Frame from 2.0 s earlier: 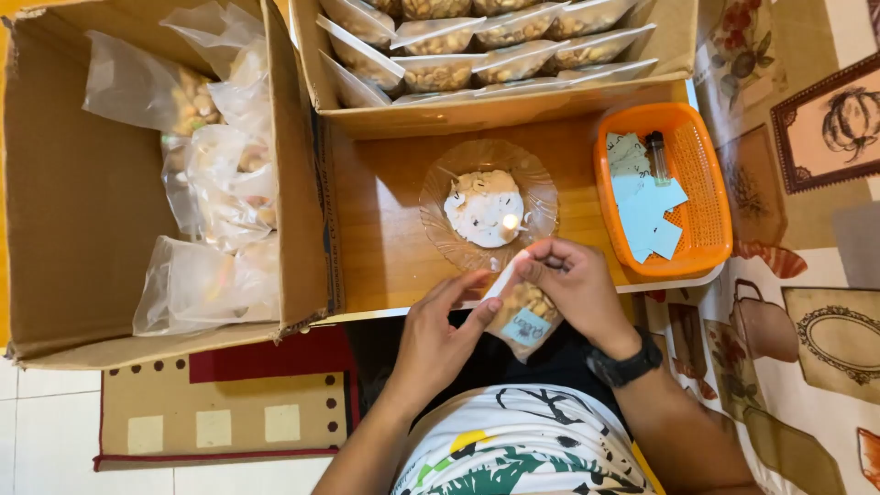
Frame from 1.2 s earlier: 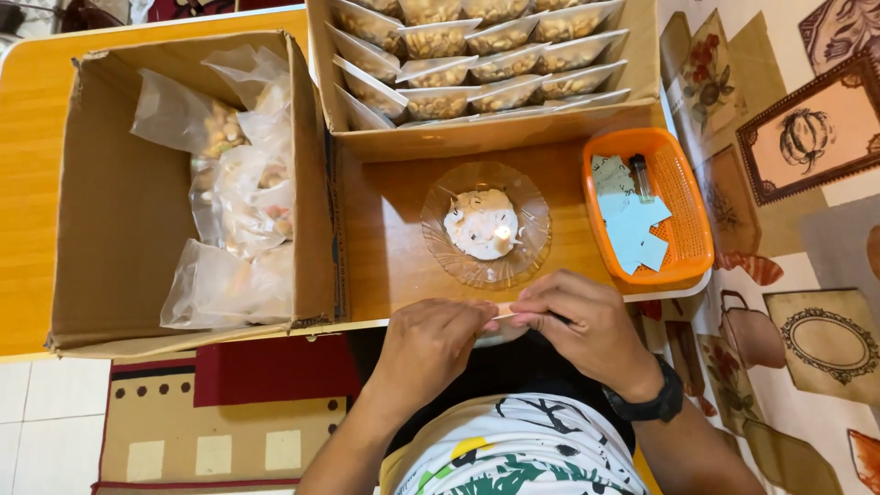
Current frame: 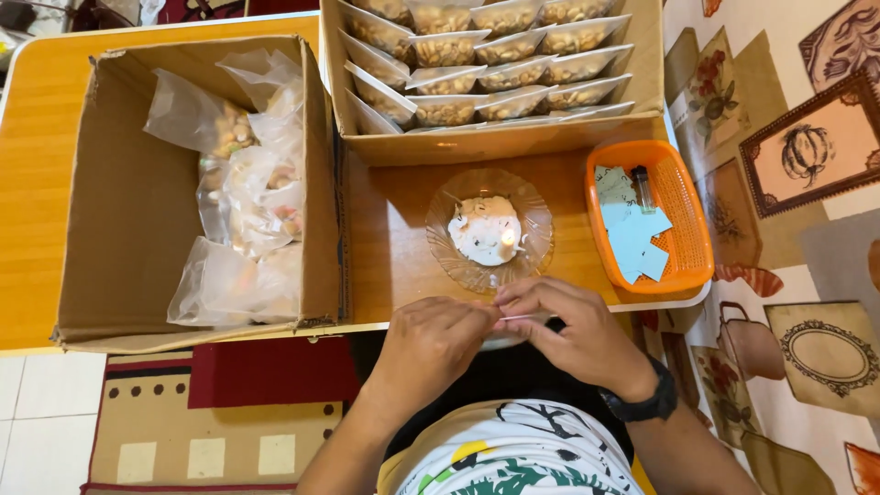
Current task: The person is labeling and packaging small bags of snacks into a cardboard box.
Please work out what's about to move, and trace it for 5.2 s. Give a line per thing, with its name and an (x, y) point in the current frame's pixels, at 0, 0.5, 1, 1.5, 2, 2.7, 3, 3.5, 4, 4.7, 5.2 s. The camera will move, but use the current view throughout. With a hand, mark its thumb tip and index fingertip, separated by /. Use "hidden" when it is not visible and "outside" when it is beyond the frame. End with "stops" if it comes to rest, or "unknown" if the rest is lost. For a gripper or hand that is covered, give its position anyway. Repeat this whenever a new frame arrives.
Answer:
clear snack bag with blue label: (505, 331) (499, 330) (498, 292) (489, 275) (494, 275) (510, 281) (517, 285) (529, 295) (513, 315) (496, 336) (502, 340)
left hand: (494, 319)/(491, 325) (484, 302)/(473, 305) (493, 289)/(475, 240) (476, 262)/(473, 226) (483, 259)/(482, 224) (501, 267)/(500, 232) (508, 271)/(508, 234) (522, 283)/(523, 245) (512, 324)/(493, 281) (487, 324)/(501, 317) (498, 322)/(472, 276)
right hand: (507, 327)/(505, 319) (520, 305)/(520, 308) (520, 261)/(519, 265) (514, 245)/(513, 253) (525, 246)/(522, 254) (541, 256)/(535, 260) (548, 259)/(543, 265) (560, 271)/(555, 277) (527, 293)/(525, 285) (503, 331)/(503, 324) (518, 321)/(505, 319)

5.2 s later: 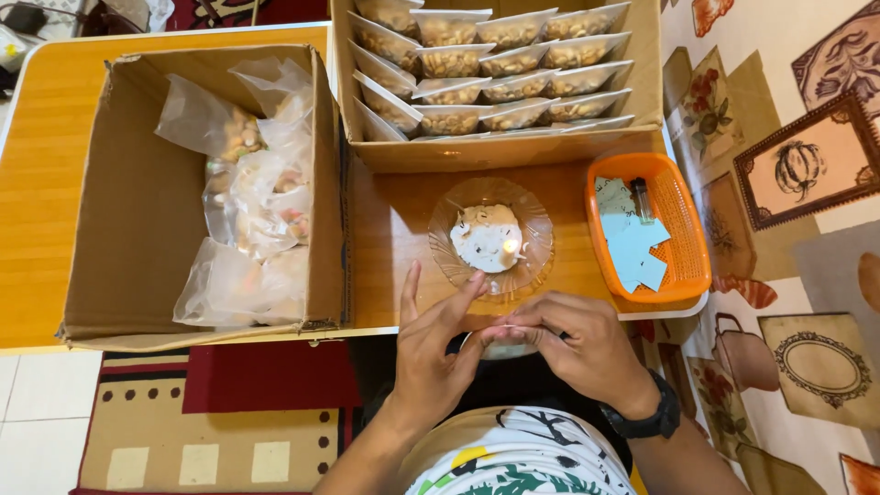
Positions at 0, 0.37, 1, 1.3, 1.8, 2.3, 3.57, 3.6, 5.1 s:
clear snack bag with blue label: (506, 342) (500, 338) (502, 324) (492, 317) (530, 303) (536, 276) (525, 281) (525, 281) (523, 328)
left hand: (502, 325)/(478, 279) (479, 326)/(477, 288) (485, 320)/(494, 312) (458, 294)/(472, 288) (503, 287)/(506, 280) (499, 265)/(494, 277) (484, 278)/(475, 297) (484, 279)/(475, 298) (511, 314)/(508, 295)
right hand: (521, 325)/(508, 323) (509, 330)/(512, 327) (536, 302)/(540, 303) (614, 250)/(605, 261) (550, 261)/(544, 263) (546, 227)/(542, 231) (526, 238)/(522, 240) (525, 238)/(521, 241) (516, 284)/(517, 284)

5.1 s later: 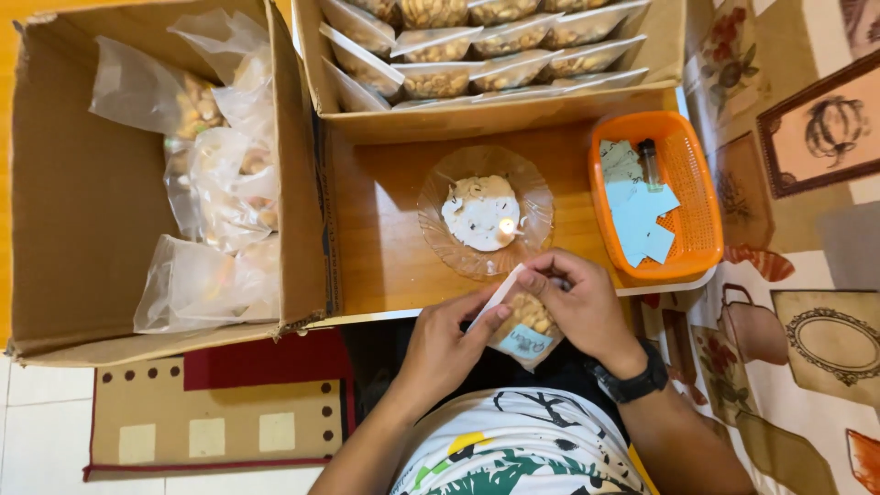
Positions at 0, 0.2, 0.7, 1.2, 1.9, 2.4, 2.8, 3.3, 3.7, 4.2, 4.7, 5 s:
clear snack bag with blue label: (523, 322) (528, 328) (524, 354) (530, 344) (533, 339) (532, 312) (480, 287) (478, 262) (486, 264) (498, 271) (509, 281) (507, 280)
left hand: (509, 309)/(506, 285) (506, 321)/(513, 325) (511, 343)/(500, 360) (511, 338)/(500, 356) (504, 343)/(500, 327) (463, 311)/(463, 272) (472, 283)/(451, 225) (476, 251)/(464, 204) (484, 249)/(474, 201) (495, 259)/(486, 212) (509, 270)/(501, 221) (506, 268)/(499, 219)
right hand: (514, 272)/(515, 272) (529, 290)/(528, 278) (521, 319)/(506, 317) (558, 305)/(518, 309) (554, 309)/(547, 308) (581, 258)/(573, 271) (516, 258)/(517, 262) (518, 240)/(515, 242) (527, 241)/(522, 243) (538, 250)/(533, 250) (549, 264)/(542, 264) (547, 262)/(541, 262)

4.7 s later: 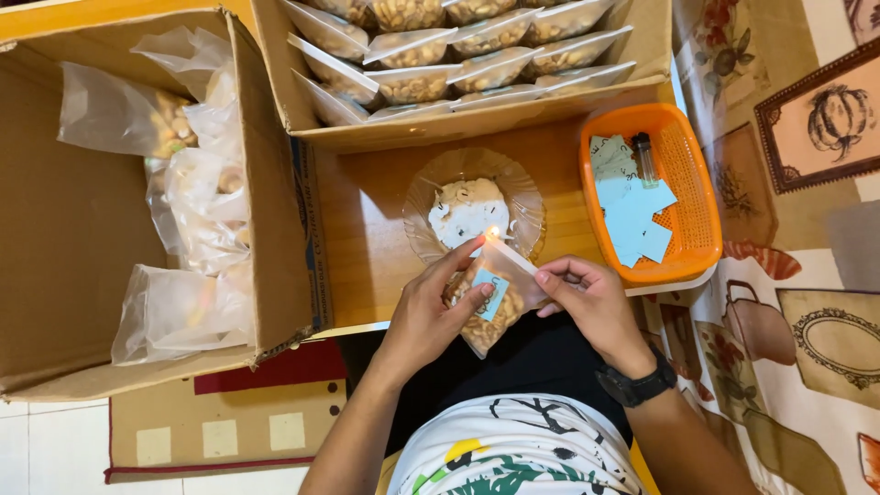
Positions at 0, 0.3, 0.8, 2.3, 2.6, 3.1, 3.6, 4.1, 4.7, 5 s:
clear snack bag with blue label: (495, 296) (493, 295) (470, 283) (475, 355) (479, 353) (483, 358) (506, 373) (498, 362) (504, 349) (501, 323)
left hand: (491, 288)/(483, 236) (489, 286)/(480, 233) (462, 271)/(451, 220) (465, 351)/(449, 354) (453, 349)/(439, 350) (437, 367)/(428, 377) (472, 402)/(444, 376) (493, 361)/(464, 385) (488, 362)/(465, 395) (489, 328)/(474, 361)
right hand: (538, 275)/(531, 274) (535, 273)/(530, 272) (512, 254)/(507, 254) (499, 346)/(502, 347) (519, 333)/(520, 337) (524, 330)/(531, 330) (533, 325)/(536, 325) (488, 350)/(493, 332) (539, 269)/(544, 277) (540, 266)/(503, 262)

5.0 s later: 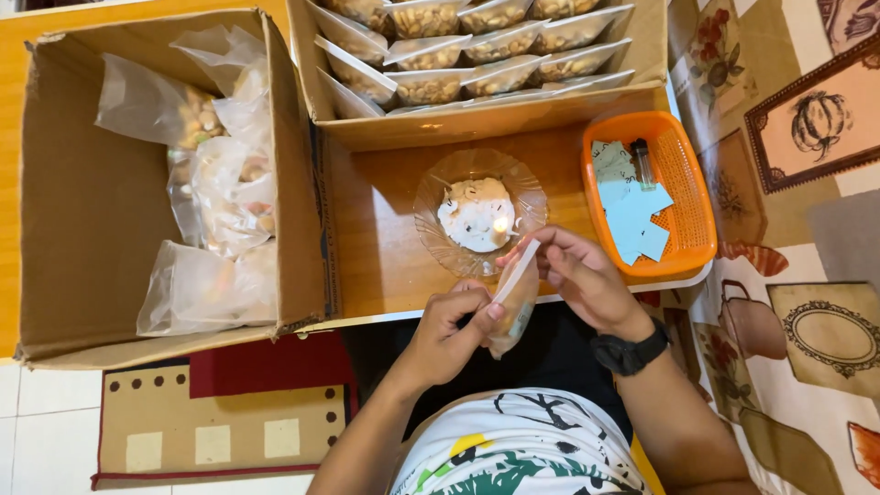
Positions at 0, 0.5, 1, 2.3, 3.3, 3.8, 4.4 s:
clear snack bag with blue label: (513, 302) (530, 270) (527, 260) (514, 277) (509, 340) (498, 336) (492, 323)
left hand: (501, 307)/(486, 340) (496, 262)/(486, 294) (485, 258)/(478, 286) (471, 279)/(469, 311) (510, 335)/(516, 321) (488, 332)/(494, 320) (478, 298)/(501, 285)
right hand: (551, 245)/(514, 246) (537, 216)/(535, 225) (525, 203)/(524, 210) (504, 223)/(507, 230) (509, 324)/(503, 303) (527, 310)/(525, 312) (520, 286)/(515, 283)

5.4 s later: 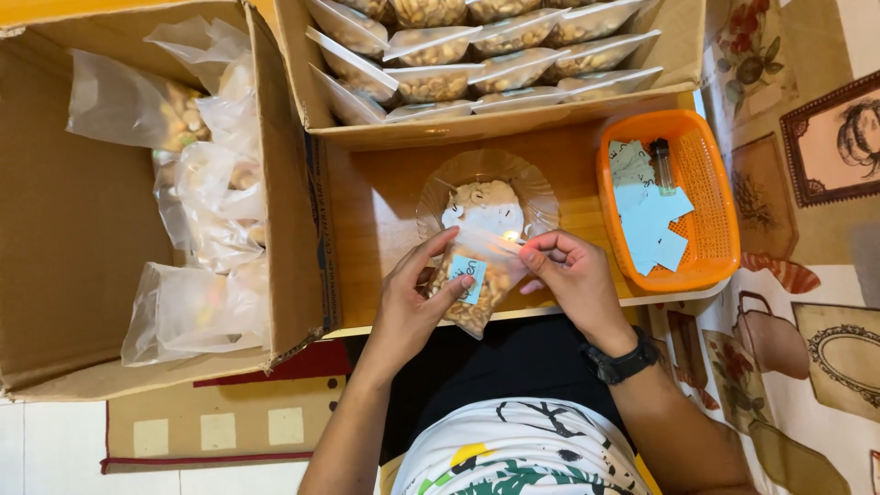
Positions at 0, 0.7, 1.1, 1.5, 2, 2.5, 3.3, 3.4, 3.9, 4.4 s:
clear snack bag with blue label: (477, 282) (492, 288) (504, 291) (515, 296) (527, 318) (509, 360) (513, 394) (512, 396) (508, 398) (517, 437)
left hand: (469, 279)/(454, 226) (490, 287)/(476, 231) (501, 289)/(491, 234) (513, 295)/(504, 241) (530, 322)/(528, 265) (516, 388)/(500, 297) (495, 392)/(496, 387) (496, 399)/(491, 395) (469, 404)/(471, 399) (447, 403)/(468, 399)
right hand: (526, 249)/(524, 252) (544, 261)/(540, 261) (555, 266)/(550, 267) (565, 274)/(558, 276) (576, 297)/(570, 297) (537, 350)/(531, 338) (525, 387)/(537, 382) (525, 402)/(541, 382) (542, 402)/(568, 382) (609, 475)/(582, 467)

